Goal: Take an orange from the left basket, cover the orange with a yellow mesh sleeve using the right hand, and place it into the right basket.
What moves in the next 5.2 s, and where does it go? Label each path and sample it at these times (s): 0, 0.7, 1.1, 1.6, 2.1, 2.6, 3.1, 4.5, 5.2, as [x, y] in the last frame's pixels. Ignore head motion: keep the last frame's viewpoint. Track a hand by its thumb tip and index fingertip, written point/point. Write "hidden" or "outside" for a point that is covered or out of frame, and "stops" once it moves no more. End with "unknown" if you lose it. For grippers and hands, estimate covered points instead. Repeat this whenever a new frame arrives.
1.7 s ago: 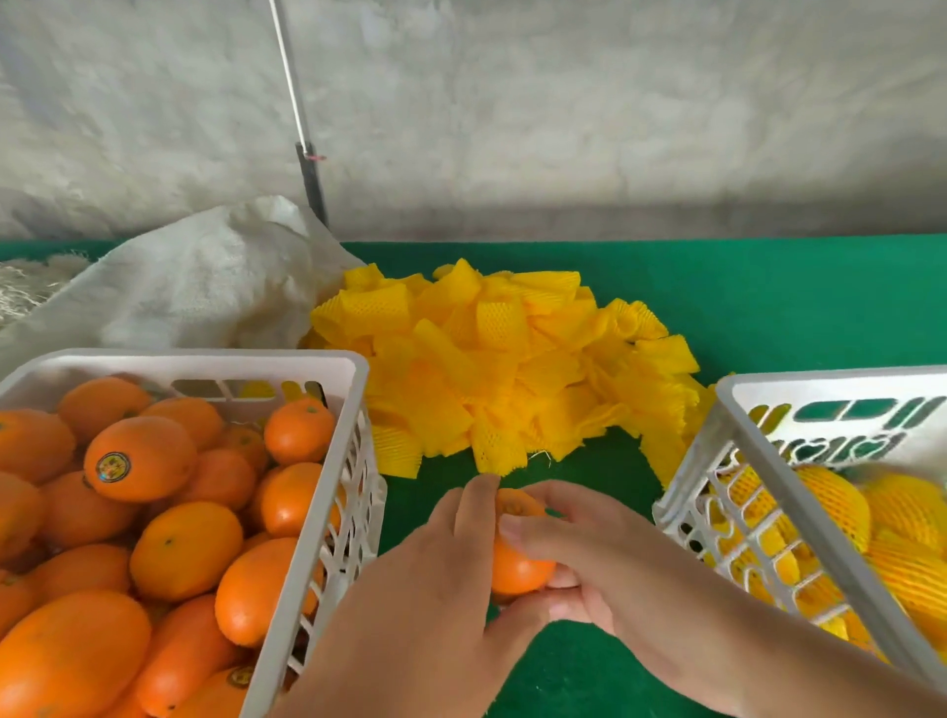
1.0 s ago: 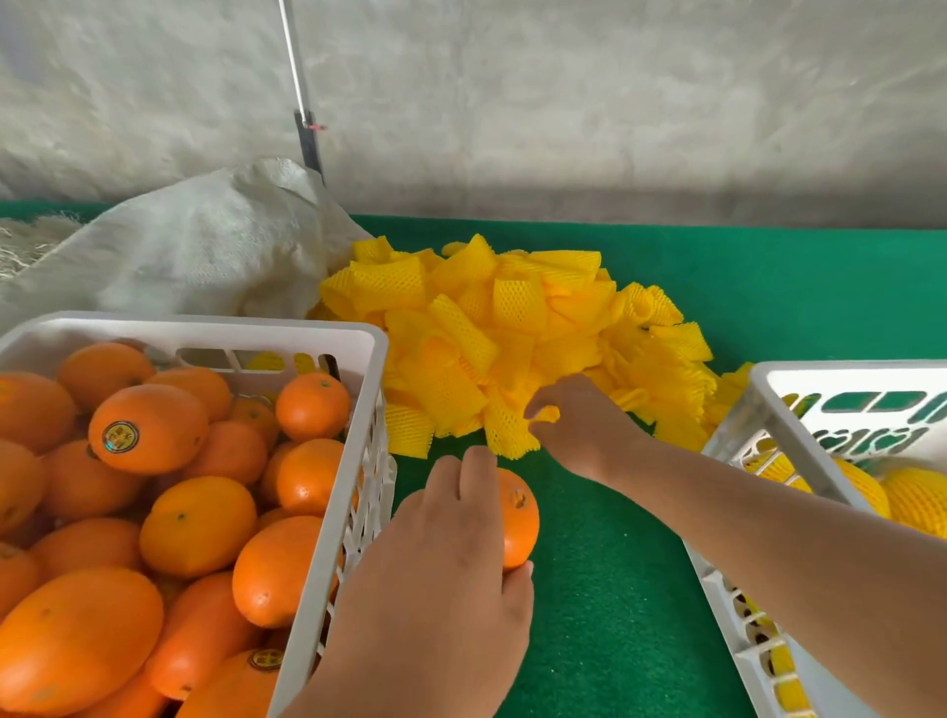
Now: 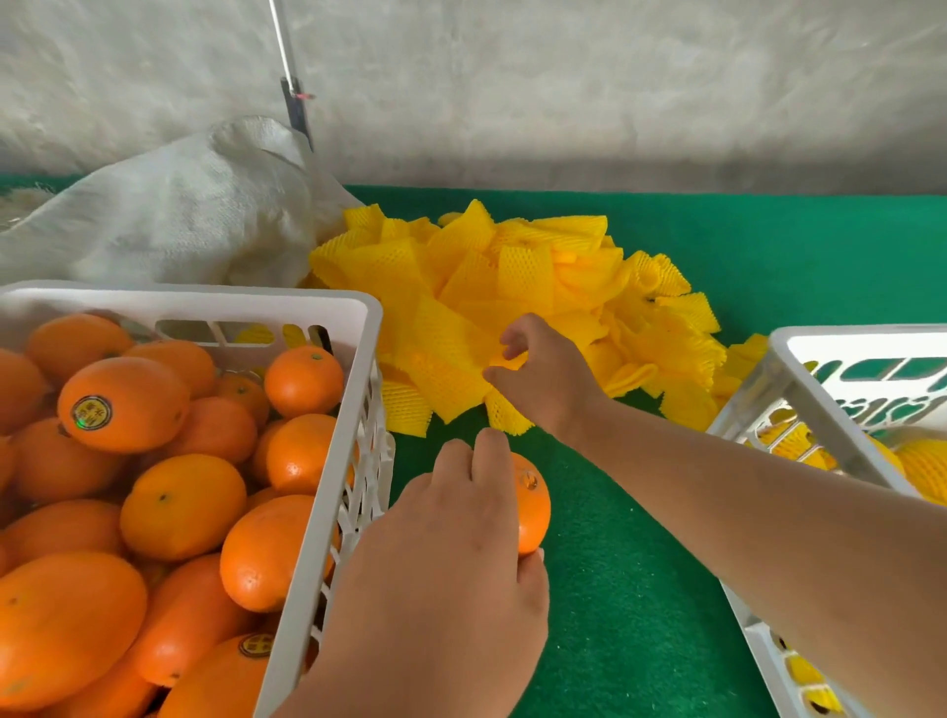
orange with sticker: [509, 505] [541, 508] [607, 589] [603, 558] [608, 555] [585, 509] [613, 526] [547, 487] [590, 516]
yellow mesh sleeve: hidden [578, 413] [625, 464] [613, 446] [636, 454] [685, 418] [705, 495] [656, 504] [645, 527]
left hand: [567, 528]/[521, 425] [601, 573]/[567, 448] [665, 685]/[635, 530] [664, 644]/[634, 507] [688, 633]/[627, 488] [655, 582]/[591, 439] [681, 615]/[620, 442] [597, 529]/[570, 431] [551, 537]/[561, 453]
right hand: [487, 366]/[500, 335] [607, 427]/[599, 405] [660, 445]/[645, 406] [698, 436]/[663, 437] [707, 431]/[652, 428] [728, 401]/[707, 421] [725, 419]/[655, 422] [716, 528]/[626, 480] [713, 553]/[610, 508]

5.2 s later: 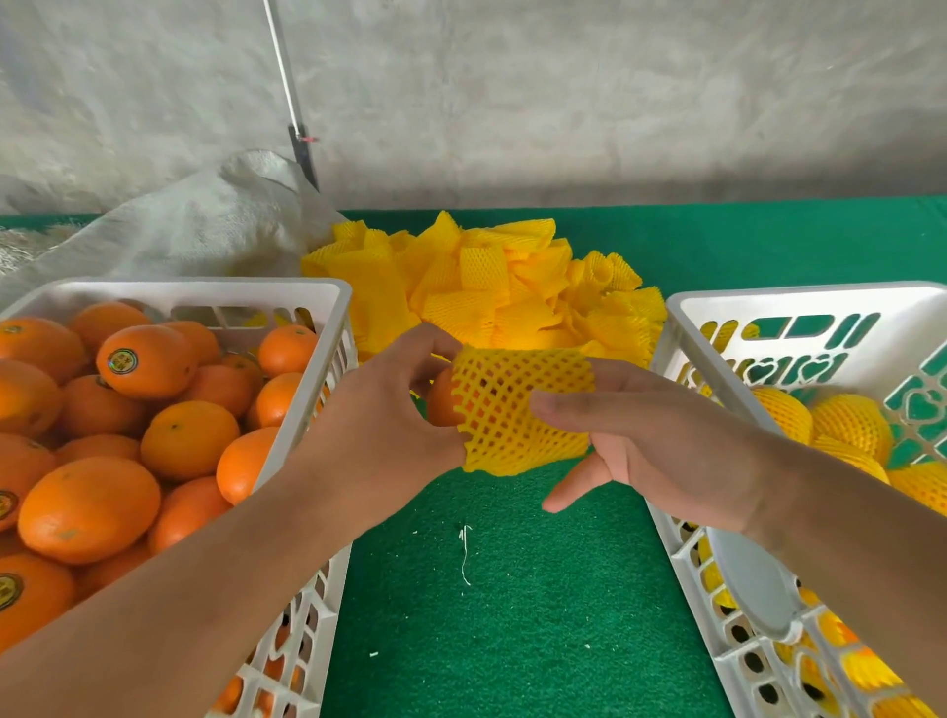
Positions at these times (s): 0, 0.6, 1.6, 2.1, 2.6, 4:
orange with sticker: [481, 403] [503, 373] [524, 367] [520, 366] [504, 429] [812, 306]
yellow mesh sleeve: [521, 409] [535, 379] [540, 364] [532, 361] [521, 417] [815, 300]
left hand: [466, 436]/[469, 369] [481, 416]/[453, 315] [478, 386]/[473, 383] [461, 356]/[453, 367] [523, 499]/[536, 346] [481, 472]/[468, 450]
right hand: [541, 398]/[487, 388] [562, 370]/[502, 329] [559, 347]/[527, 335] [538, 389]/[526, 342] [512, 442]/[511, 407] [762, 282]/[829, 293]

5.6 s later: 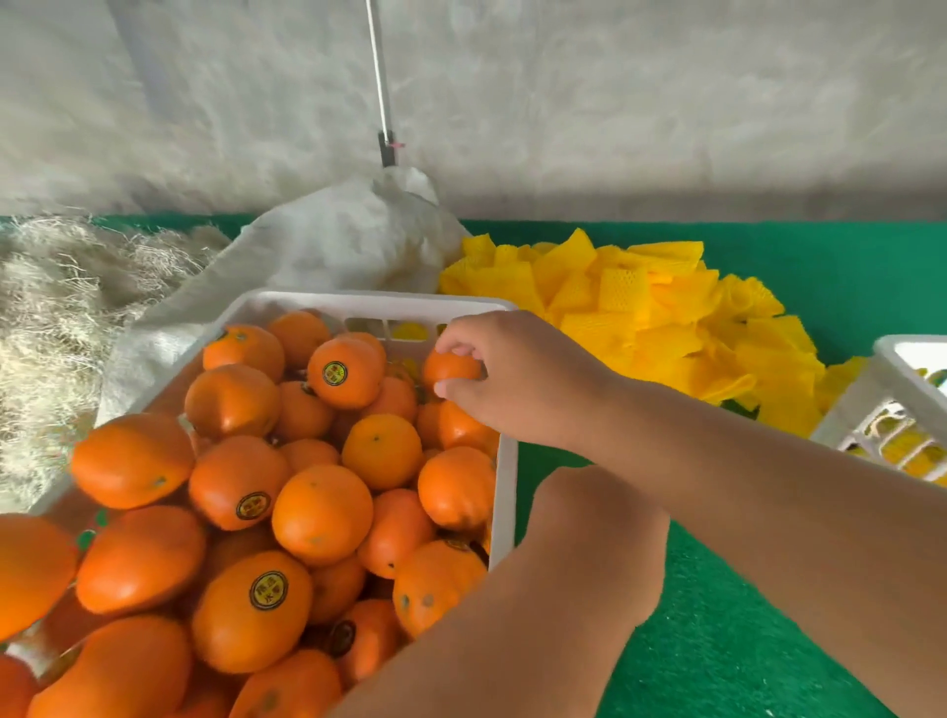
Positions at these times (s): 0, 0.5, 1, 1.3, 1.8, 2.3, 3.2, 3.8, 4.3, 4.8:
orange with sticker: [346, 372] [342, 362] [677, 387] [699, 487] [638, 522] [630, 523] [780, 503] [773, 512] [725, 506] [704, 483]
yellow mesh sleeve: hidden hidden hidden hidden hidden hidden [797, 440] [794, 459] [748, 460] [733, 415]
right hand: [434, 378]/[433, 337] [322, 398]/[327, 330] [668, 367]/[646, 321] [680, 445]/[674, 475] [622, 424]/[624, 393] [636, 405]/[635, 397] [800, 380]/[755, 425] [769, 457]/[706, 450] [754, 448]/[750, 485] [753, 442]/[742, 457]

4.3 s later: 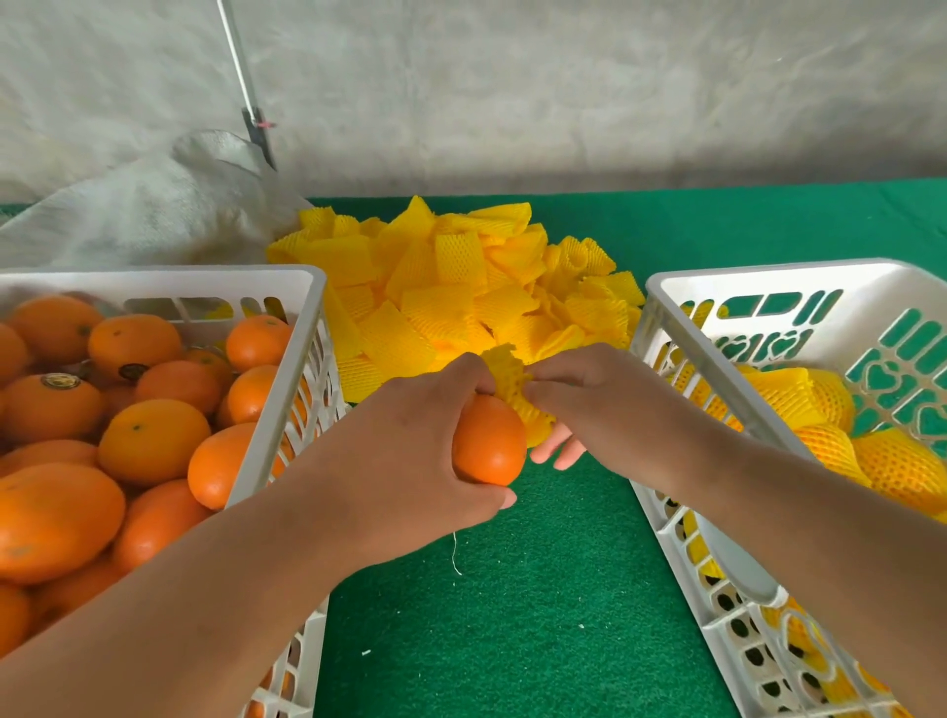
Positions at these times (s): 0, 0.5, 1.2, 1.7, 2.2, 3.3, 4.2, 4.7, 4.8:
orange with sticker: [482, 440] [472, 422] [472, 400] [455, 384] [452, 365] [500, 349] [527, 364] [504, 392] [497, 403]
yellow mesh sleeve: [515, 394] [497, 352] [494, 330] [479, 336] [484, 323] [464, 351] [509, 349] [498, 391] [495, 401]
left hand: [530, 504]/[502, 401] [519, 480]/[484, 363] [511, 455]/[473, 353] [500, 429]/[438, 356] [493, 414]/[435, 358] [524, 411]/[467, 305] [507, 404]/[516, 391] [507, 476]/[492, 301] [512, 484]/[496, 324]
right hand: [528, 384]/[531, 420] [515, 376]/[511, 392] [517, 389]/[516, 352] [498, 393]/[497, 388] [479, 397]/[479, 395] [497, 348]/[515, 316] [506, 361]/[516, 336] [494, 378]/[491, 359] [485, 391]/[504, 378]

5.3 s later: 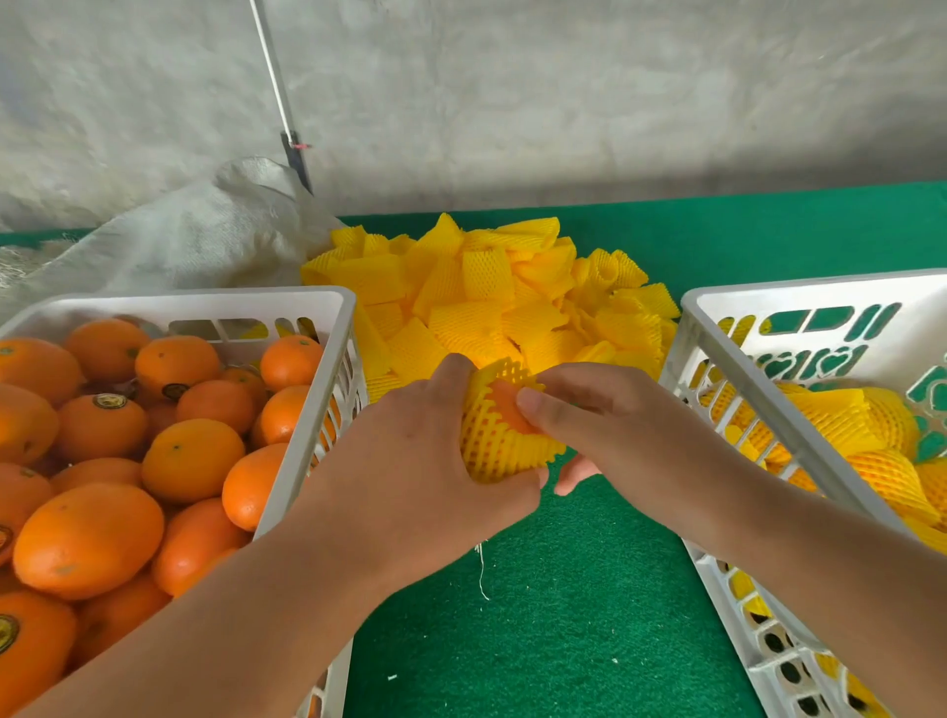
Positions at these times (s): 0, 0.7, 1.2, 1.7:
orange with sticker: [506, 425] [507, 437] [491, 441] [508, 450]
yellow mesh sleeve: [506, 423] [507, 437] [494, 446] [508, 453]
left hand: [549, 471]/[489, 414] [548, 482]/[505, 421] [522, 390]/[488, 414] [510, 358]/[514, 429]
right hand: [518, 386]/[506, 409] [525, 402]/[541, 427] [579, 332]/[536, 366] [468, 476]/[479, 417]

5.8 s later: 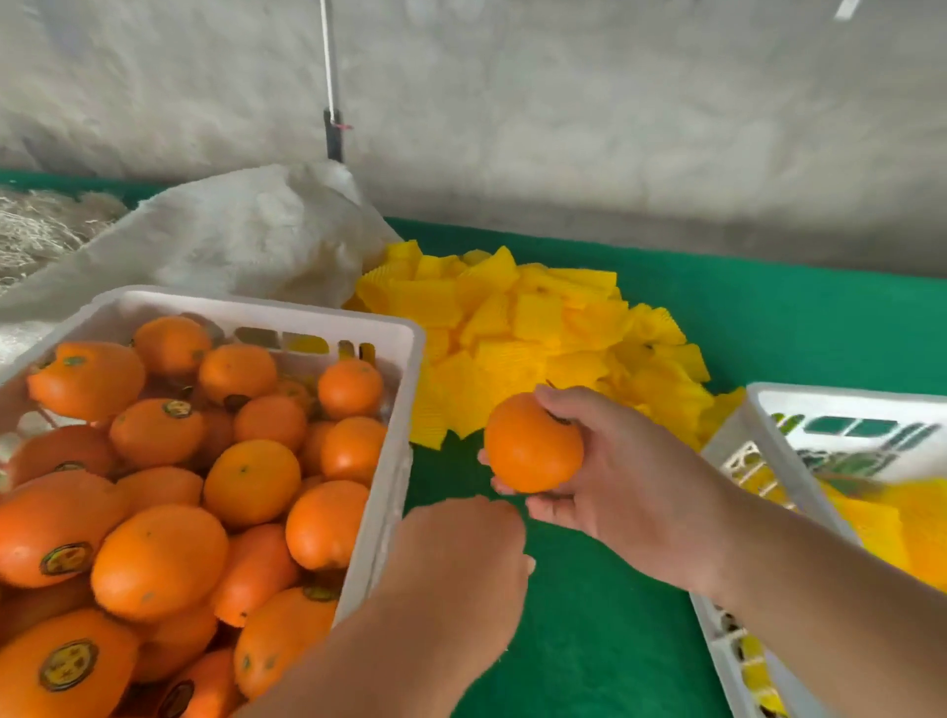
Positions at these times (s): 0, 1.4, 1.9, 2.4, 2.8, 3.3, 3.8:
orange with sticker: [533, 443] [499, 526] [571, 520] [650, 577] [682, 600] [683, 642] [697, 644]
yellow mesh sleeve: hidden hidden [600, 441] [683, 508] [726, 550] [689, 493] [728, 542]
left hand: [535, 546]/[493, 551] [557, 537]/[497, 476] [649, 591]/[589, 481] [739, 703]/[668, 534] outside/[711, 534] outside/[719, 567] outside/[744, 574]
right hand: [541, 394]/[515, 396] [476, 407]/[479, 405] [632, 449]/[655, 422] [728, 506]/[744, 498] [734, 537]/[713, 526] [767, 498]/[731, 488] [799, 495]/[710, 474]

